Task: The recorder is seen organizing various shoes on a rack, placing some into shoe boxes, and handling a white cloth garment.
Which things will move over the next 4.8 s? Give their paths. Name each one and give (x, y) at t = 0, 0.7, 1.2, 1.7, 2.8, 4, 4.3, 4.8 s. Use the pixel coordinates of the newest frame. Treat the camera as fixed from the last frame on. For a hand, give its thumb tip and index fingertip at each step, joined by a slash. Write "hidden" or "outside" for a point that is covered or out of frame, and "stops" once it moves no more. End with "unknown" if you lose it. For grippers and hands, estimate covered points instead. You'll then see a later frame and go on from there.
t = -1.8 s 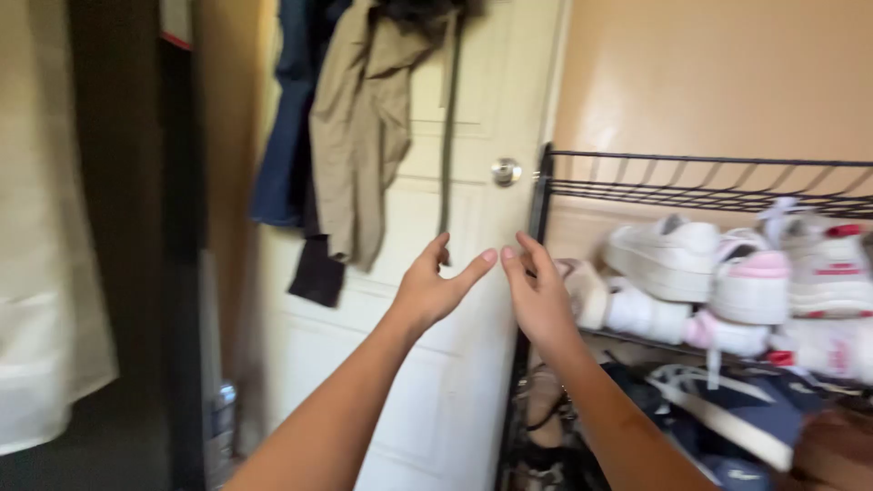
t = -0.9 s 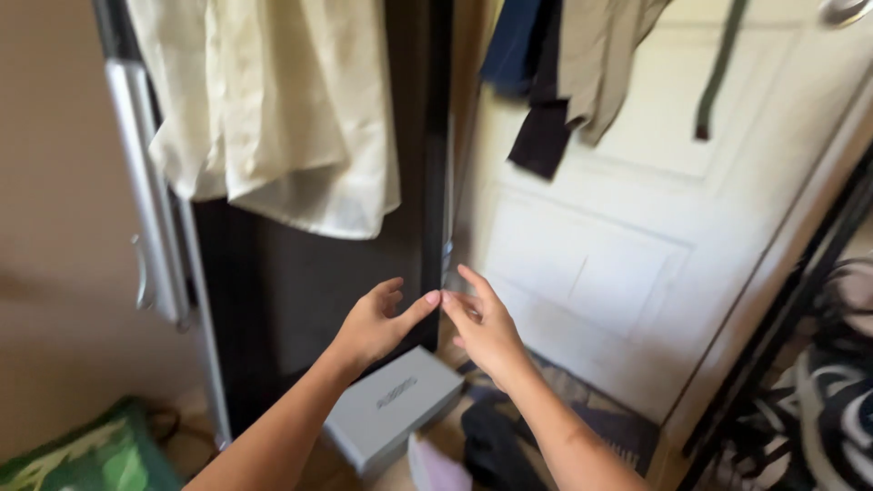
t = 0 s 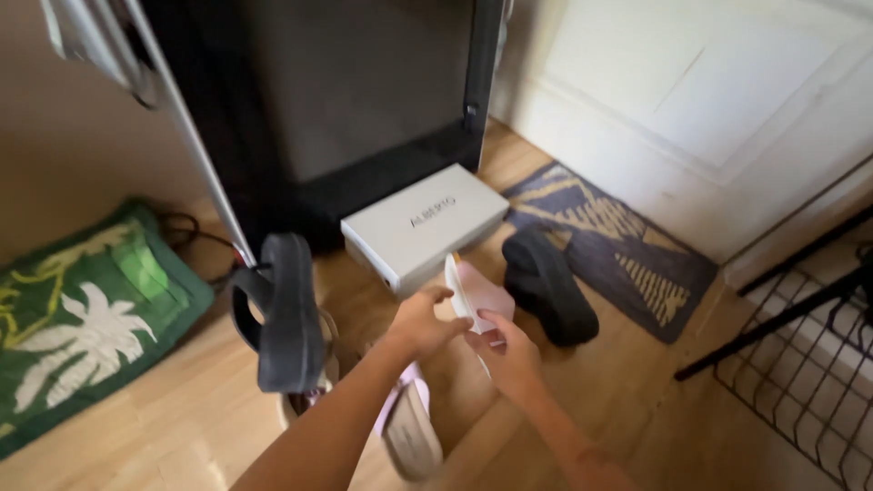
cream and mauve sneaker: (314, 382) (314, 382) (311, 415) (356, 398) (562, 226) hidden hidden hidden
dark grey slide sandal with ribbed sole: (285, 314) (285, 314) (286, 278) (267, 307) (286, 314) stops
left hand: (468, 324)/(445, 292) (405, 336)/(398, 301) (346, 340)/(341, 304) (355, 315)/(361, 300) (514, 172)/(501, 145) unknown
right hand: (469, 339)/(480, 315) (385, 352)/(396, 319) (334, 396)/(341, 376) (381, 334)/(388, 336) (539, 192)/(549, 149) unknown

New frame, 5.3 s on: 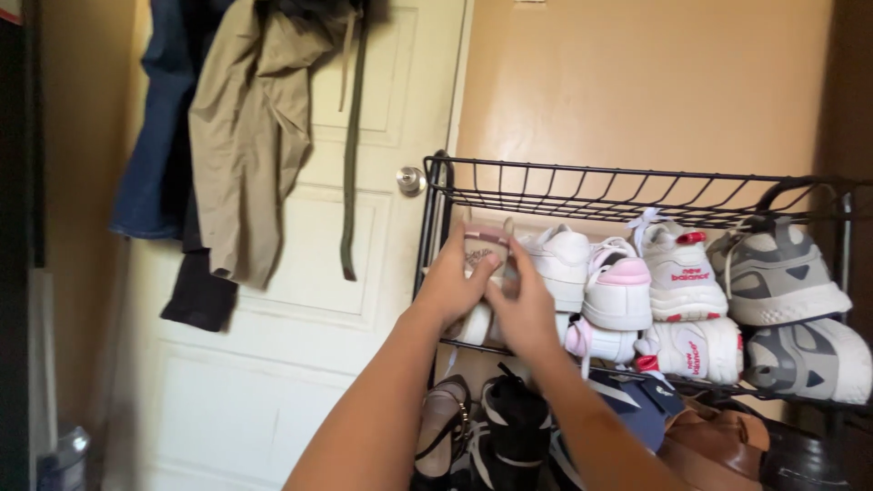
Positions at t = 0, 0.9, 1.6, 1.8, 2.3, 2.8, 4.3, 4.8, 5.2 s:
cream and mauve sneaker: (483, 254) (477, 268) (445, 260) (445, 260) (445, 260) hidden hidden hidden hidden
left hand: (495, 258)/(457, 217) (476, 288)/(454, 257) (307, 327)/(281, 315) (219, 381)/(199, 366) outside outside outside unknown
right hand: (486, 283)/(514, 237) (504, 297)/(509, 275) (342, 330)/(358, 315) (250, 384)/(274, 362) outside outside unknown

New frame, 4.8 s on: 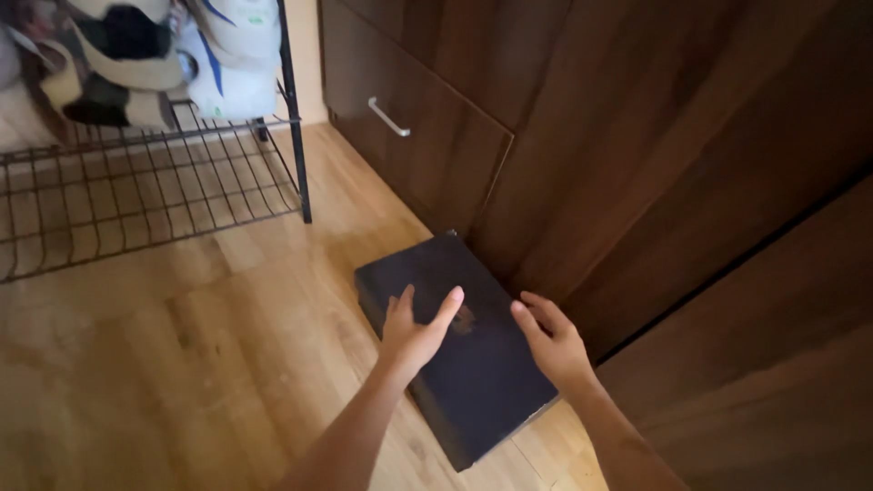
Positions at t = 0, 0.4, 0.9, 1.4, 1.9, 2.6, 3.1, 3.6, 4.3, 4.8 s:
black Nike shoe box: (461, 341) (454, 339) (411, 335) (368, 328) (287, 339) (57, 323) (19, 306) (119, 217) (207, 169) (218, 167)
left hand: (457, 295)/(407, 286) (464, 313)/(399, 294) (389, 319)/(338, 301) (327, 343)/(320, 351) (234, 353)/(237, 363) (4, 335)/(55, 338) outside/(17, 335) (74, 252)/(94, 262) (161, 176)/(161, 173) (148, 171)/(155, 169)
right hand: (516, 306)/(524, 293) (505, 320)/(534, 312) (462, 341)/(475, 328) (415, 341)/(422, 338) (354, 346)/(358, 317) (197, 294)/(187, 313) (171, 265)/(165, 282) (224, 198)/(215, 208) (275, 150)/(262, 143) (287, 144)/(276, 147)

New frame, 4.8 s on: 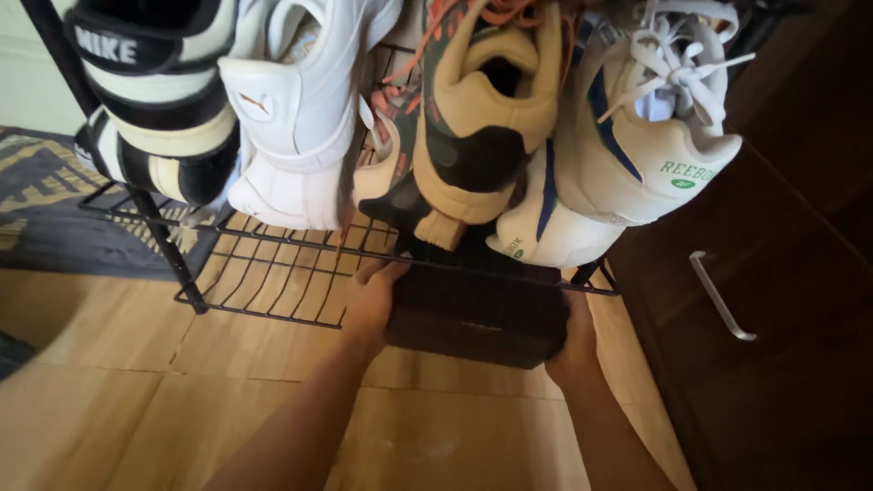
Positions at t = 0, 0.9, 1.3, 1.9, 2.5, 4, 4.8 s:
black Nike shoe box: (477, 308) (482, 304) (496, 288) (536, 284) stops
left hand: (401, 262)/(408, 257) (410, 263)/(411, 257) (371, 260)/(362, 257) outside outside outside outside
right hand: (564, 287)/(546, 281) (563, 325)/(566, 315) (520, 301)/(548, 301) (32, 212)/(98, 182) outside outside outside

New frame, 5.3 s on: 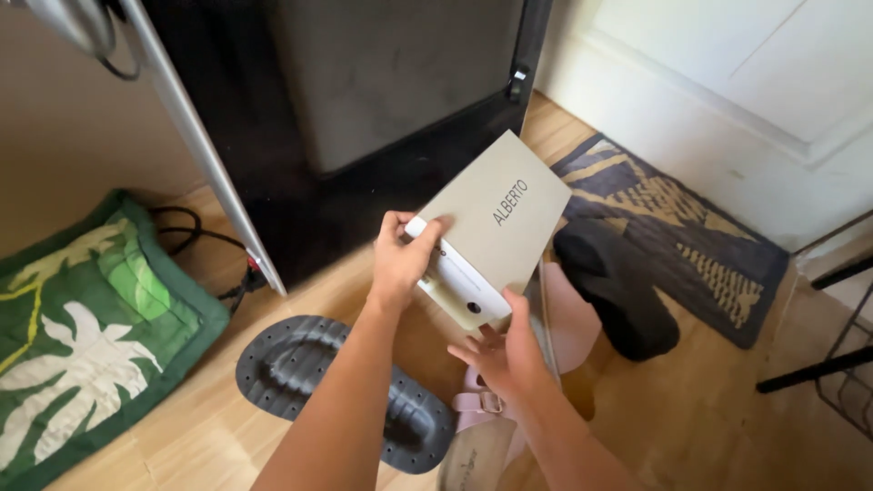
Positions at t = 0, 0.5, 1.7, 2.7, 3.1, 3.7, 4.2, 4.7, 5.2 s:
light grey Alberto shoe box: (491, 228) (591, 158) outside outside outside outside outside outside outside
left hand: (443, 220)/(424, 223) (536, 196)/(505, 176) outside outside outside outside outside outside outside
right hand: (508, 292)/(484, 302) (671, 282)/(635, 272) outside outside outside outside outside outside outside

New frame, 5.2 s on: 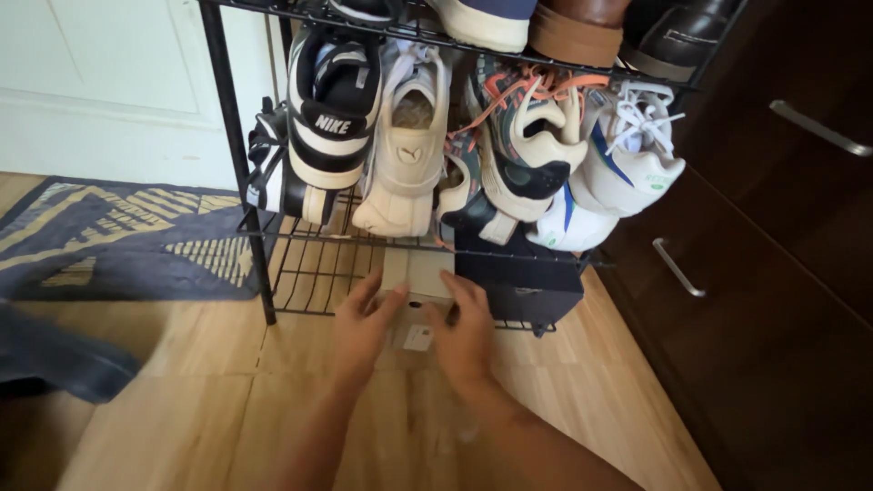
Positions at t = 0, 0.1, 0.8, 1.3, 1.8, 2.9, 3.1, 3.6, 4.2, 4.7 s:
light grey Alberto shoe box: (417, 289) (422, 286) (426, 281) (435, 260) stops
black platform sandal: (61, 355) (61, 355) (61, 355) (61, 355) (61, 355) (39, 328) (42, 330) (39, 331) (123, 306) (248, 330)
left hand: (401, 290)/(382, 270) (403, 281)/(386, 266) (408, 259)/(403, 249) (386, 265)/(359, 269) (168, 206)/(164, 218) (59, 347)/(41, 346) (50, 339)/(75, 342) (44, 330)/(69, 327) (138, 330)/(117, 275) (242, 359)/(168, 300)
right hand: (427, 308)/(444, 272) (439, 298)/(449, 265) (459, 273)/(455, 253) (443, 264)/(464, 262) (229, 201)/(280, 177) (91, 389)/(88, 323) (107, 380)/(99, 319) (75, 394)/(99, 338) (129, 381)/(190, 340) (246, 400)/(290, 380)

